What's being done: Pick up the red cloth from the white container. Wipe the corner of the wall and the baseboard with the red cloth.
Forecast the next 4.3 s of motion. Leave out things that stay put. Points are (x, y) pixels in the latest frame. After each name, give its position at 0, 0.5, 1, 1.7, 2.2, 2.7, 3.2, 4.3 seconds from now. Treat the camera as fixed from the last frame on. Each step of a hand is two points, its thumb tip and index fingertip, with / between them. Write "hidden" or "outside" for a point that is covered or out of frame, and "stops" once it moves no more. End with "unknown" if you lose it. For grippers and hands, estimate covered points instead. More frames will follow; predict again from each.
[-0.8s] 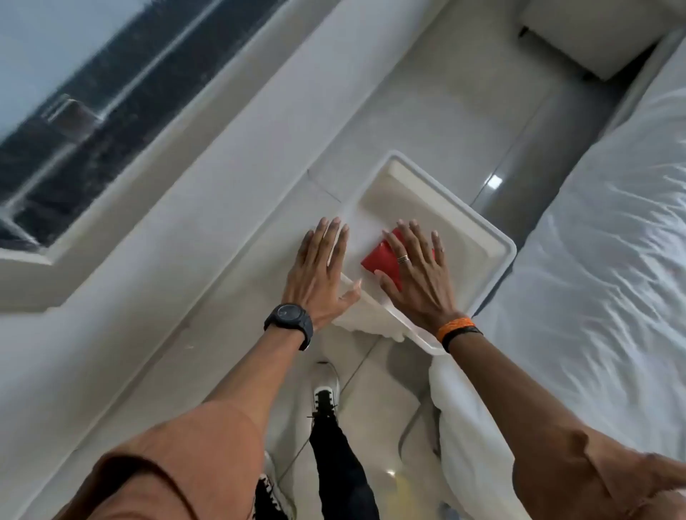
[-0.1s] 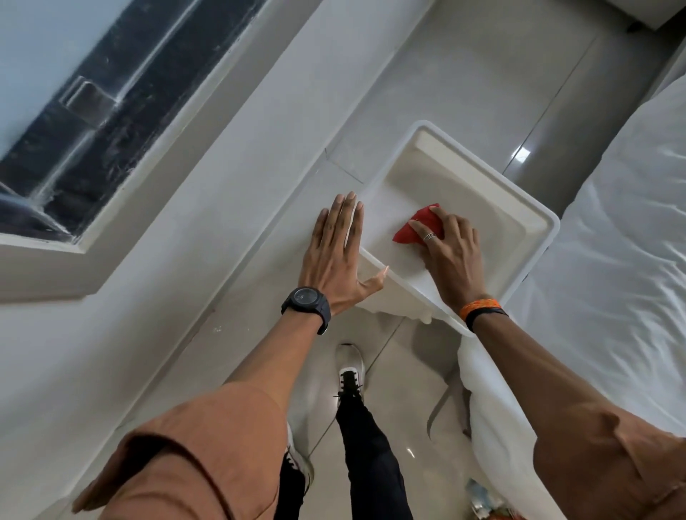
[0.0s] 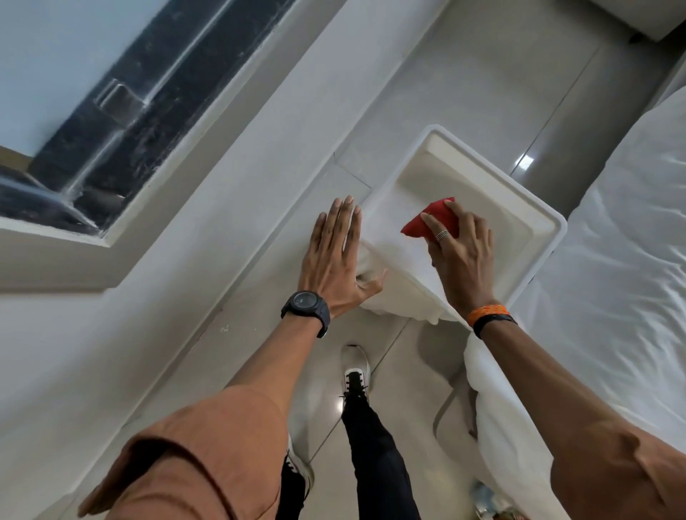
red cloth: (432, 220) (260, 329) (224, 327) (220, 325) (204, 344) (196, 353) (186, 364) (186, 367)
left hand: (381, 267)/(350, 208) (235, 368)/(205, 324) (198, 358)/(172, 329) (187, 343)/(177, 324) (185, 346)/(176, 327) (172, 362)/(166, 343) stops
right hand: (437, 242)/(434, 214) (263, 346)/(258, 328) (234, 336)/(227, 322) (219, 335)/(219, 320) (205, 350)/(203, 338) (198, 362)/(195, 352) (188, 371)/(186, 365) (189, 370)/(184, 364)

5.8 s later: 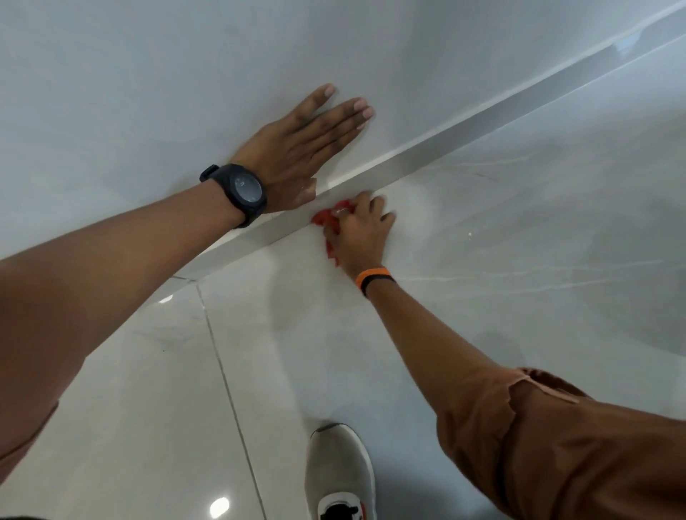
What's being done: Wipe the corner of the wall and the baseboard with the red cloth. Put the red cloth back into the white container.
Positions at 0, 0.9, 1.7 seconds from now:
red cloth: (336, 222) (408, 183) hidden
right hand: (331, 226)/(342, 221) (406, 196)/(415, 181) unknown

